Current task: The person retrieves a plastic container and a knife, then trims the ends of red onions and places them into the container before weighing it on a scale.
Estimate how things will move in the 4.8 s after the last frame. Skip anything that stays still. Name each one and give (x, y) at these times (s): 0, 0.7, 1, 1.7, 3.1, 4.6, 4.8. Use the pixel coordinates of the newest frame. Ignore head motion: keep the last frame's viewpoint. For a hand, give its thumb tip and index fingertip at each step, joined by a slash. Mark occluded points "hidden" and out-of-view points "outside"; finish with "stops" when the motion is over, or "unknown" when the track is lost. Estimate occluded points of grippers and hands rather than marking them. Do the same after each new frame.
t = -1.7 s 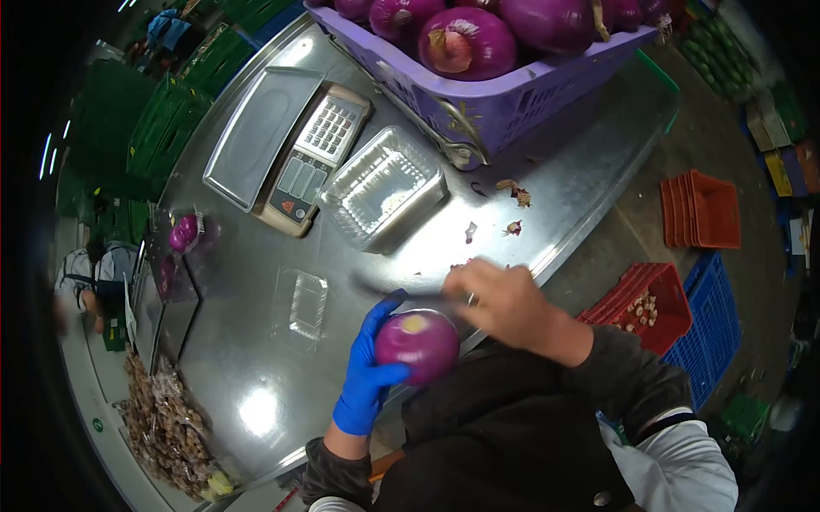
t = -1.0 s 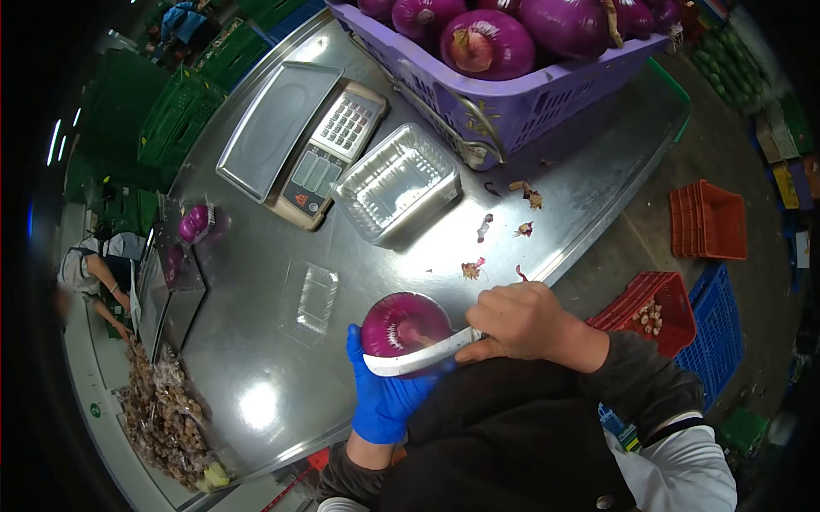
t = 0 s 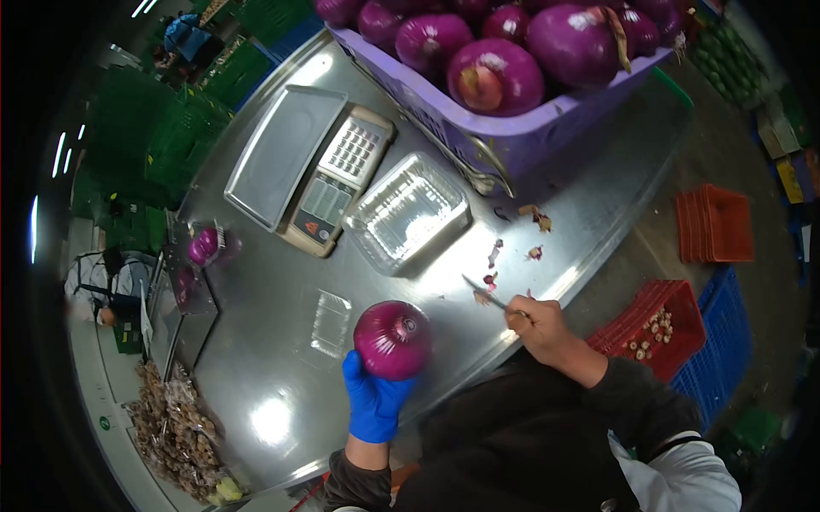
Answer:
curved paring knife: (497, 302) (512, 288) (513, 288) (514, 289) (513, 286) (511, 304) (511, 305)
red onion: (392, 339) (266, 203) (265, 206) (264, 204) (315, 343) hidden hidden
left hand: (352, 353)/(379, 315) (276, 200)/(244, 206) (261, 218)/(222, 219) (281, 204)/(243, 193) (334, 360)/(306, 326) (456, 5)/outside outside
right hand: (500, 323)/(515, 323) (515, 304)/(522, 313) (515, 304)/(522, 312) (515, 304)/(520, 310) (514, 303)/(521, 316) (514, 309)/(513, 306) (510, 314)/(511, 307)

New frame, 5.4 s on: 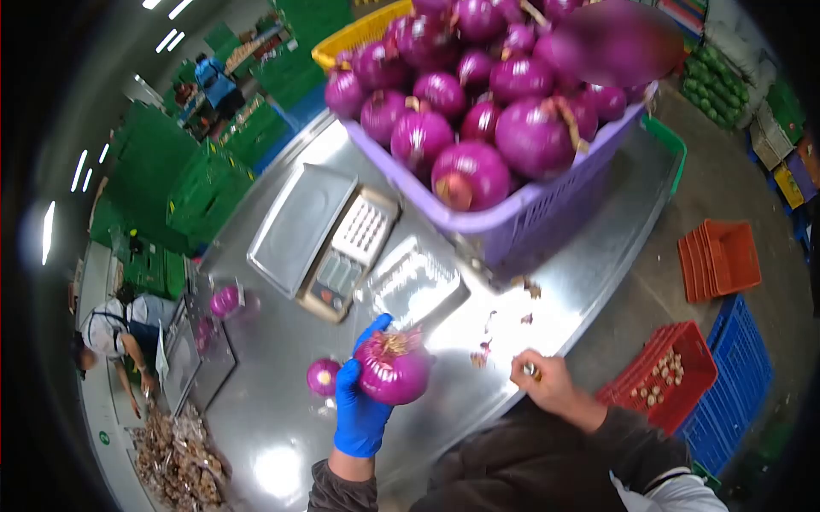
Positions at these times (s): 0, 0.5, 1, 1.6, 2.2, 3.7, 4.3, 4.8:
curved paring knife: (523, 367) (440, 436) (448, 455) (458, 413) (481, 407) (465, 433) (490, 381) (465, 428)
red onion: (391, 366) (407, 439) (418, 465) (441, 438) (453, 430) (436, 437) (419, 408) (430, 419)
left hand: (354, 364)/(384, 320) (352, 442)/(425, 408) (358, 430)/(454, 438) (418, 459)/(442, 399) (467, 464)/(446, 399) (445, 474)/(432, 395) (390, 425)/(413, 379) (371, 410)/(441, 394)
right hand: (505, 379)/(514, 373) (458, 444)/(479, 418) (458, 455)/(487, 429) (468, 430)/(470, 400) (464, 417)/(467, 404) (480, 437)/(508, 415) (501, 391)/(525, 390) (478, 432)/(510, 407)

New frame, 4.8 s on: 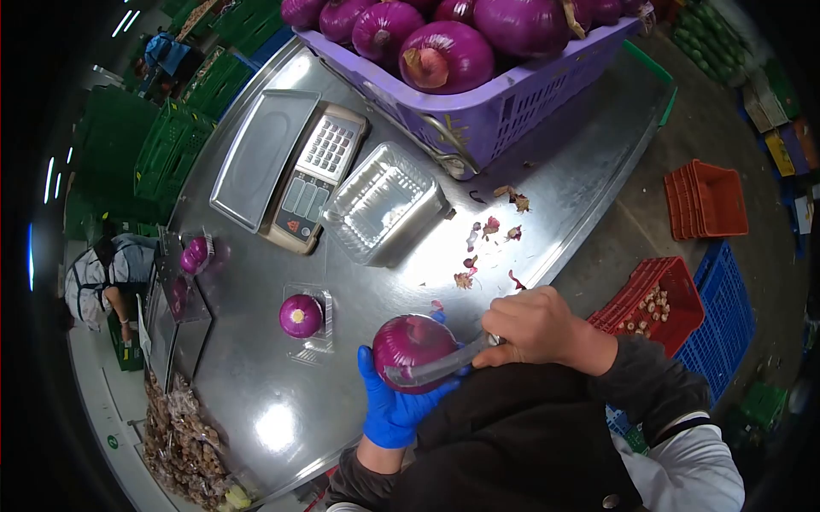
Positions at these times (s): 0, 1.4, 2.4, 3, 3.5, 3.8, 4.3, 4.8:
curved paring knife: (455, 360) (398, 310) (292, 294) (290, 274) (288, 282) (299, 282) (460, 316) (487, 314)
red onion: (301, 315) (301, 315) (296, 346) (291, 335) (273, 329) (262, 335) (228, 313) (196, 283)
red onion: (414, 352) (397, 351) (293, 322) (295, 306) (294, 311) (289, 318) (250, 293) (211, 270)
clear plastic tray: (307, 323) (307, 323) (307, 323) (307, 323) (299, 328) (286, 331) (248, 306) (209, 277)
left hand: (345, 347)/(424, 321) (339, 340)/(331, 318) (312, 353)/(283, 328) (307, 346)/(290, 315) (280, 353)/(284, 335) (282, 338)/(261, 314) (260, 309)/(249, 282) (229, 269)/(199, 283)
right hand: (471, 365)/(506, 332) (401, 371)/(390, 326) (290, 330)/(299, 297) (286, 305)/(303, 285) (288, 313)/(299, 288) (292, 311)/(295, 295) (456, 342)/(455, 340) (470, 340)/(471, 344)

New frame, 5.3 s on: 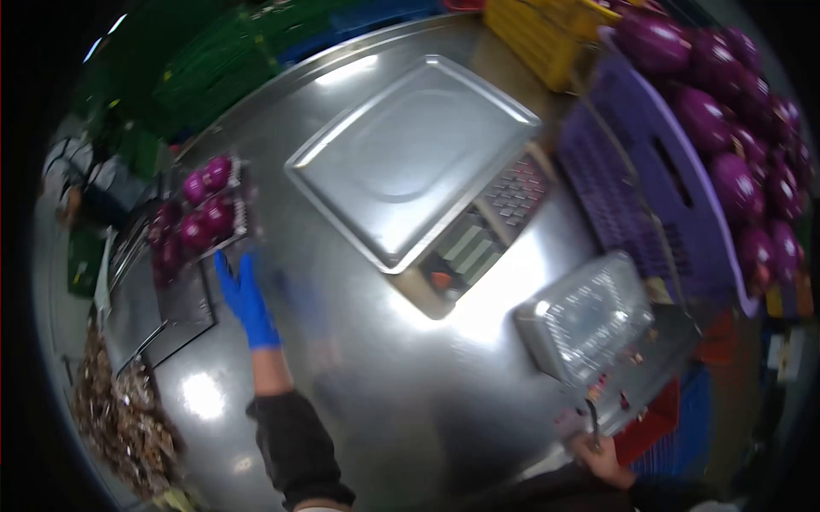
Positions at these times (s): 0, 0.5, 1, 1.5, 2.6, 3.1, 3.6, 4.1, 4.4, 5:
curved paring knife: (594, 426) (590, 427) (605, 425) (607, 422) (654, 404) (709, 415) (661, 472) (652, 487) (660, 440) (657, 475)
large red onion: (785, 250) (785, 250) (785, 250) (785, 250) (793, 271) (721, 434) (664, 494) (654, 495) (653, 472) (625, 460)
clear plastic tray: hidden (600, 312) (607, 312) (429, 379) (424, 411) stops
left hand: (251, 257)/(223, 251) (572, 385)/(582, 362) (593, 379)/(602, 367) (449, 417)/(438, 427) (781, 292)/(806, 238) (738, 449)/(709, 388) outside/(665, 456) outside/(662, 460) (662, 494)/(643, 430) (595, 470)/(634, 437)
right hand: (575, 445)/(575, 450) (576, 447)/(578, 458) (596, 445)/(592, 450) (601, 442)/(597, 443) (649, 417)/(644, 416) (706, 418)/(700, 415) (669, 477)/(679, 453) (664, 486)/(673, 462) (669, 448)/(666, 441) (661, 478)/(678, 453)

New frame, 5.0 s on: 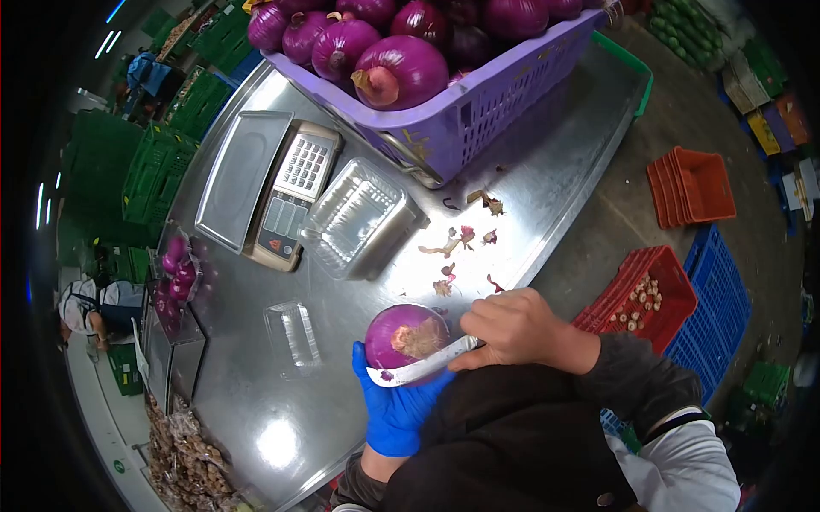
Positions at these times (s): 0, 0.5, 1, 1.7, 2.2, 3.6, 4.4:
curved paring knife: (438, 360) (447, 348) (464, 302) (496, 282) (495, 278) (502, 269) (501, 285)
large red onion: (406, 342) (418, 357) (357, 333) (225, 216) (228, 215) (261, 356) (243, 333)
clear plastic tray: (292, 335) (292, 335) (292, 335) (292, 335) (292, 335) (292, 335) (253, 327)
left hand: (344, 345)/(406, 313) (355, 360)/(416, 334) (319, 338)/(347, 309) (236, 204)/(189, 222) (235, 215)/(192, 206) (285, 360)/(238, 342) (262, 342)/(249, 324)
right hand: (453, 365)/(491, 331) (467, 346)/(498, 320) (472, 311)/(492, 311) (485, 295)/(492, 301) (483, 295)/(490, 301) (489, 292)/(499, 303) (489, 298)/(499, 304)

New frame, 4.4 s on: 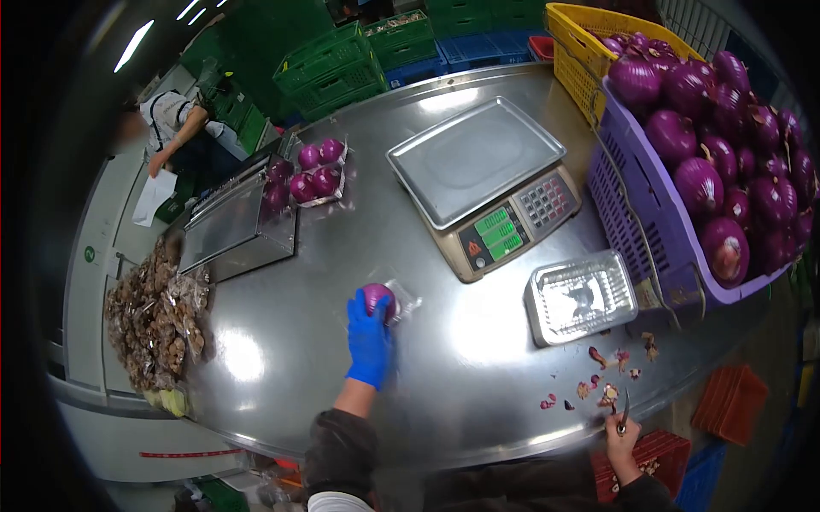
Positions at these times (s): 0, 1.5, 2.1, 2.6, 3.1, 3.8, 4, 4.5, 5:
curved paring knife: (624, 413) (611, 417) (618, 415) (615, 418) (613, 419) (607, 417) (604, 417) (607, 417) (657, 435)
large red onion: (377, 302) (324, 176) stops
red onion: (766, 131) (766, 131) (766, 131) (766, 131) (766, 131) (766, 131) (766, 131) (805, 166) (631, 423)
clear plastic tray: (391, 303) (327, 183) stops
clear plastic tray: hidden (586, 284) (601, 293) (535, 307) (433, 319) hidden hidden hidden (495, 357)
left hand: (384, 322)/(387, 297) (457, 279)/(449, 237) (546, 348)/(568, 334) (498, 333)/(500, 329) (416, 360)/(409, 354) (738, 209)/(739, 137) (764, 163)/(772, 108) unknown
right hand: (609, 418)/(611, 426) (603, 416)/(605, 424) (609, 417)/(609, 423) (607, 420)/(608, 422) (603, 421)/(605, 424) (601, 422)/(599, 420) (599, 422)/(597, 420) (605, 428)/(602, 426) (669, 442)/(669, 429)

